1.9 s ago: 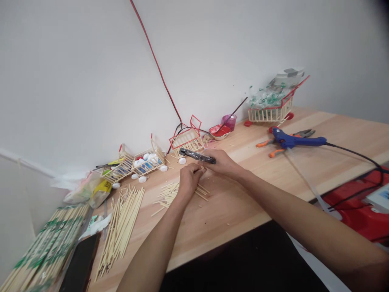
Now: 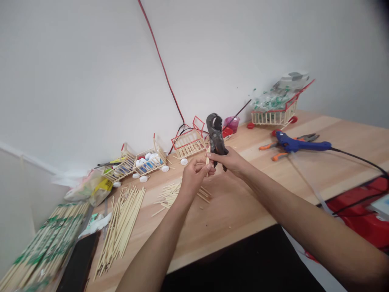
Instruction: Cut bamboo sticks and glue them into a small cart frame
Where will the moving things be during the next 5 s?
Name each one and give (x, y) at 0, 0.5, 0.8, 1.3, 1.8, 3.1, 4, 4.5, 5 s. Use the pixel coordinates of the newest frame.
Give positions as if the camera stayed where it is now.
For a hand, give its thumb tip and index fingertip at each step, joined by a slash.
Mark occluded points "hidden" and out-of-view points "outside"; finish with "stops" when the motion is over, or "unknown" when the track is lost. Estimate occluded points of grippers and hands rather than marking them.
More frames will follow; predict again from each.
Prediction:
black cutting pliers: (217, 140) (211, 145) (197, 160) (192, 167) stops
small bunch of bamboo sticks: (208, 160) (198, 163) (174, 168) (171, 174) (172, 175) stops
left hand: (212, 164)/(207, 165) (202, 167)/(202, 174) (179, 172)/(181, 178) (176, 179)/(178, 183) (176, 180)/(178, 186) (178, 183)/(180, 188) (178, 182)/(180, 190) (177, 181)/(181, 187) (176, 183)/(179, 191)
right hand: (206, 156)/(212, 160) (202, 156)/(208, 165) (195, 165)/(198, 175) (193, 172)/(198, 183) (193, 174)/(198, 181) (193, 178)/(206, 185) (194, 178)/(209, 180) (195, 178)/(209, 178) (194, 179)/(207, 182)

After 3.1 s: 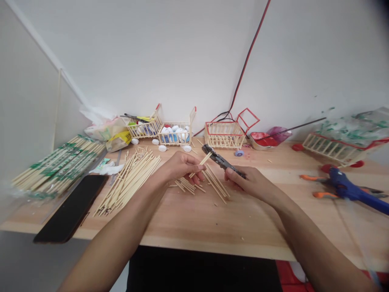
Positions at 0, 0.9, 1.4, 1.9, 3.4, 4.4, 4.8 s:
black cutting pliers: (221, 161) (223, 161) (226, 161) (222, 161) (239, 151) (230, 158) (243, 154)
small bunch of bamboo sticks: (204, 161) (205, 160) (207, 158) (204, 160) (202, 159) (211, 160) (218, 163)
left hand: (210, 168)/(205, 174) (210, 167)/(206, 175) (208, 165)/(208, 173) (206, 167)/(205, 176) (209, 164)/(207, 168) (212, 164)/(219, 164) (213, 166)/(219, 165)
right hand: (225, 170)/(231, 183) (224, 171)/(238, 180) (226, 171)/(238, 178) (223, 171)/(233, 181) (237, 157)/(236, 174) (232, 161)/(232, 165) (233, 160)/(233, 160)

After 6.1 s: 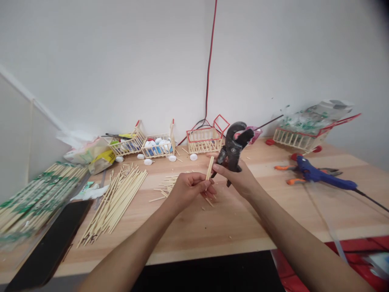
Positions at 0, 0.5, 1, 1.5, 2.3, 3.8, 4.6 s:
black cutting pliers: (232, 152) (229, 153) (224, 152) (235, 151) (220, 154) (210, 168) (210, 168)
small bunch of bamboo sticks: (210, 170) (209, 176) (210, 177) (215, 174) (202, 171) (194, 168) (194, 170)
left hand: (214, 182)/(214, 187) (215, 186)/(216, 190) (217, 187)/(215, 190) (215, 188)/(216, 190) (208, 176)/(208, 182) (199, 174)/(203, 174) (199, 176)/(202, 181)
right hand: (213, 165)/(208, 160) (214, 166)/(209, 160) (212, 166)/(212, 163) (220, 161)/(221, 159) (210, 165)/(209, 167) (213, 175)/(217, 183) (213, 174)/(228, 184)

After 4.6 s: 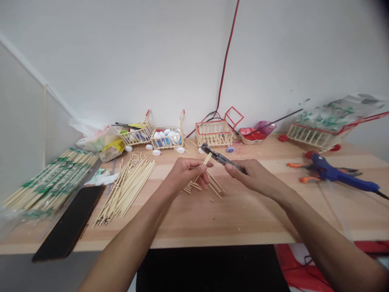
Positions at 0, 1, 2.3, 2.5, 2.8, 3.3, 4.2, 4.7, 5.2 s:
black cutting pliers: (222, 160) (225, 159) (250, 158) (255, 160) stops
small bunch of bamboo sticks: (205, 161) (206, 160) (192, 151) (189, 150) (190, 154) (196, 161) (197, 161) (206, 160) hidden
short bamboo stick: hidden hidden hidden hidden hidden (210, 155) (202, 162) (215, 146) (217, 145)
left hand: (211, 167)/(213, 173) (212, 165)/(215, 167) (196, 154)/(196, 156) (195, 154)/(195, 158) (197, 156)/(195, 163) (204, 161)/(201, 167) (205, 161)/(201, 167) (208, 164)/(203, 170) (205, 165)/(212, 165)
right hand: (224, 167)/(240, 177) (226, 167)/(240, 180) (243, 160)/(247, 153) (221, 164)/(221, 168) (210, 171)/(210, 172) (215, 158)/(215, 160) (208, 162)/(205, 168) (219, 149)/(215, 153) (221, 148)/(217, 153)

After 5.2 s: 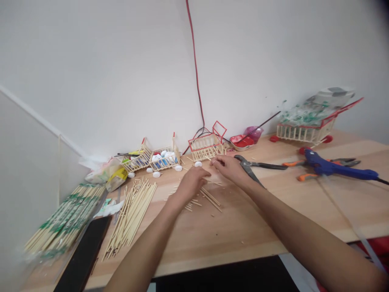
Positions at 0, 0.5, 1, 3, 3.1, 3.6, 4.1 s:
short bamboo stick: (210, 159) (207, 165) (206, 167) (197, 178) (201, 175) (198, 175) (197, 176)
thin bamboo stick: hidden hidden hidden hidden (192, 200) (192, 177) (193, 177)
left hand: (202, 180)/(209, 179) (181, 186)/(185, 185) (176, 188)/(180, 188) unknown
right hand: (214, 161)/(212, 166) (212, 167)/(214, 174) (212, 169)/(213, 174) (198, 176)/(197, 177) (203, 173)/(203, 175) (202, 176)/(203, 178) (200, 176)/(203, 182)

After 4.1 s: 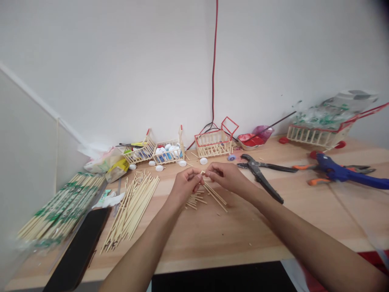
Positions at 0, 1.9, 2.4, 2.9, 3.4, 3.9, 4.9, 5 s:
thin bamboo stick: (201, 174) (200, 183) (203, 181) (204, 182) (204, 181) (204, 181) (293, 164) (302, 163)
blue hot glue gun: (335, 170) (335, 170) (335, 170) (340, 170) outside outside outside hidden
red-wheeled bamboo cart filled with wrappers: (315, 135) (315, 135) (315, 135) (315, 135) (315, 135) (315, 135) (328, 158) (330, 156)
left hand: (206, 175)/(204, 177) (207, 178)/(204, 183) (211, 179)/(208, 184) (211, 179)/(208, 184) (211, 179)/(207, 184) (211, 180)/(207, 185) (297, 169)/(299, 165) (307, 164)/(305, 158)

